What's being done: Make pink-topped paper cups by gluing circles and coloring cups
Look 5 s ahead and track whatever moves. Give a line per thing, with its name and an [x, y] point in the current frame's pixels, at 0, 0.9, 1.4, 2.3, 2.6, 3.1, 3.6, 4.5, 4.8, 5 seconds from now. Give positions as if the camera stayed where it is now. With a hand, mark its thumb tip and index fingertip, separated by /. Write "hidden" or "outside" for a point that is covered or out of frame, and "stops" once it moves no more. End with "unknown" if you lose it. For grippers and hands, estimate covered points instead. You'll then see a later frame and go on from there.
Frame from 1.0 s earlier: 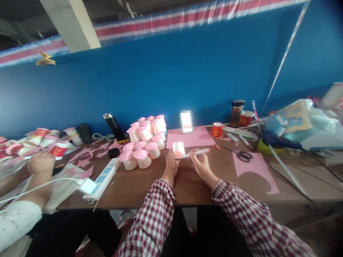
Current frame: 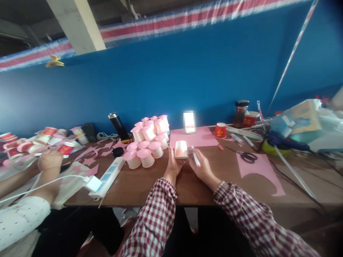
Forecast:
white paper cup with pink coloring: [181, 150] [184, 143] [186, 146] [189, 149] stops
white marker with pink end: [195, 158] [204, 139] [203, 143] stops
left hand: [170, 146]/[185, 146] [178, 139]/[184, 140] [181, 140]/[187, 142] [181, 143]/[184, 143] stops
right hand: [190, 158]/[189, 151] [199, 137]/[198, 141] [196, 142]/[195, 142] stops

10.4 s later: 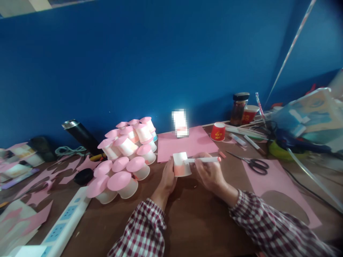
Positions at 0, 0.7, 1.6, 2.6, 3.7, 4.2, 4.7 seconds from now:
white paper cup with pink coloring: [182, 164] [181, 164] [178, 159] [179, 155] stops
left hand: [172, 156]/[182, 157] [174, 156]/[181, 157] [170, 156]/[178, 153] [174, 157]/[175, 152] [179, 158]/[177, 150] [179, 158]/[181, 153] [172, 155]/[180, 154]
right hand: [196, 160]/[194, 160] [198, 156]/[196, 159] [193, 162]/[191, 156] [200, 158]/[196, 150] [196, 160]/[193, 154] [198, 159]/[196, 151] [200, 158]/[197, 151]

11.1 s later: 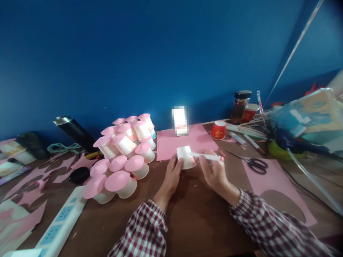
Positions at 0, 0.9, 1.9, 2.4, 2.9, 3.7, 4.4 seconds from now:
white paper cup with pink coloring: [186, 158] [186, 158] [185, 157] [178, 155] [180, 153] [177, 156] [176, 156]
white marker with pink end: [206, 156] [206, 155] [207, 156] [204, 157] [199, 160] [212, 161] [200, 169]
left hand: [182, 158]/[183, 152] [182, 158]/[183, 153] [181, 158]/[182, 153] [167, 153]/[181, 152] [173, 156]/[183, 153] [181, 159]/[180, 160] [182, 162]/[178, 160]
right hand: [200, 157]/[197, 156] [200, 155]/[196, 154] [202, 155]/[199, 156] [199, 158]/[195, 151] [190, 165]/[192, 154] [206, 160]/[201, 157] [193, 170]/[190, 168]

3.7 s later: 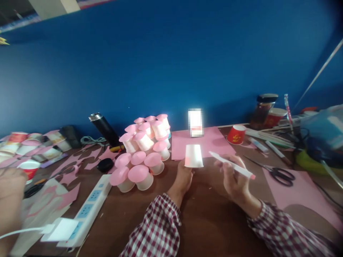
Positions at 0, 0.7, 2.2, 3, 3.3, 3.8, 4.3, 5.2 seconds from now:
white marker with pink end: [232, 165] [219, 171] [225, 167] [227, 167] [227, 168] [226, 166] [224, 164] [225, 162]
left hand: [198, 160]/[196, 161] [197, 163]/[194, 161] [197, 162]/[194, 161] [196, 159]/[193, 165] [197, 158]/[194, 165] [199, 163]/[195, 163] [198, 161]/[196, 163] [201, 167]/[196, 166]
right hand: [225, 163]/[219, 160] [211, 171]/[208, 169] [215, 168]/[212, 162] [215, 167]/[214, 165] [216, 167]/[213, 163] [216, 166]/[213, 161] [216, 163]/[212, 159] [219, 162]/[214, 158]

